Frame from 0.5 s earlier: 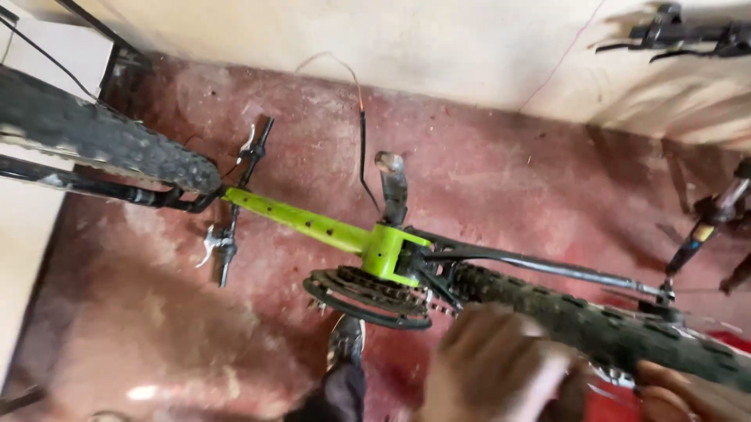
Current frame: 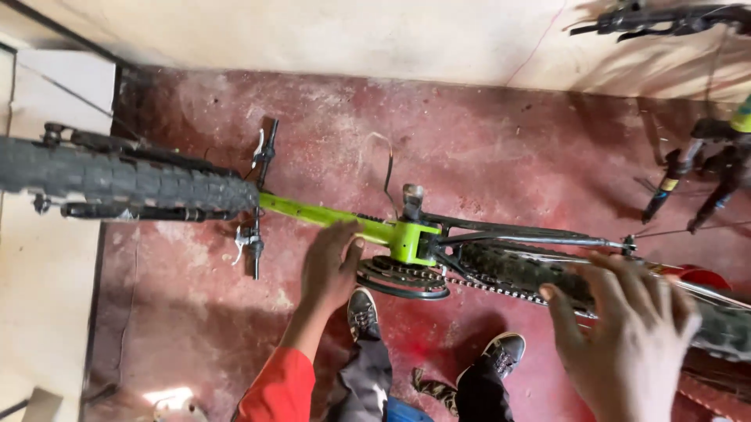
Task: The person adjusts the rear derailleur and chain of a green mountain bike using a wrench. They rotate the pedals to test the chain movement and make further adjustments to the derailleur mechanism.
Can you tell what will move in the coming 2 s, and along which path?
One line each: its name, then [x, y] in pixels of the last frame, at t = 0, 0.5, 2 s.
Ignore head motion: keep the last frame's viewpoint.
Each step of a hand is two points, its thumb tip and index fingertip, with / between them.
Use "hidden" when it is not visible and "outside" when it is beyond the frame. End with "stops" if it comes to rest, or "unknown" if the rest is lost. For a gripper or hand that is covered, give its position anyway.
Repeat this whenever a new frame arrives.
bike rear wheel with knobby tire: [610, 293] [632, 276] [592, 265]
left hand: [356, 243]/[359, 225] [368, 252]/[368, 229] [349, 236]/[366, 243]
right hand: [553, 286]/[577, 268] [530, 284]/[556, 261] [478, 315]/[486, 306]

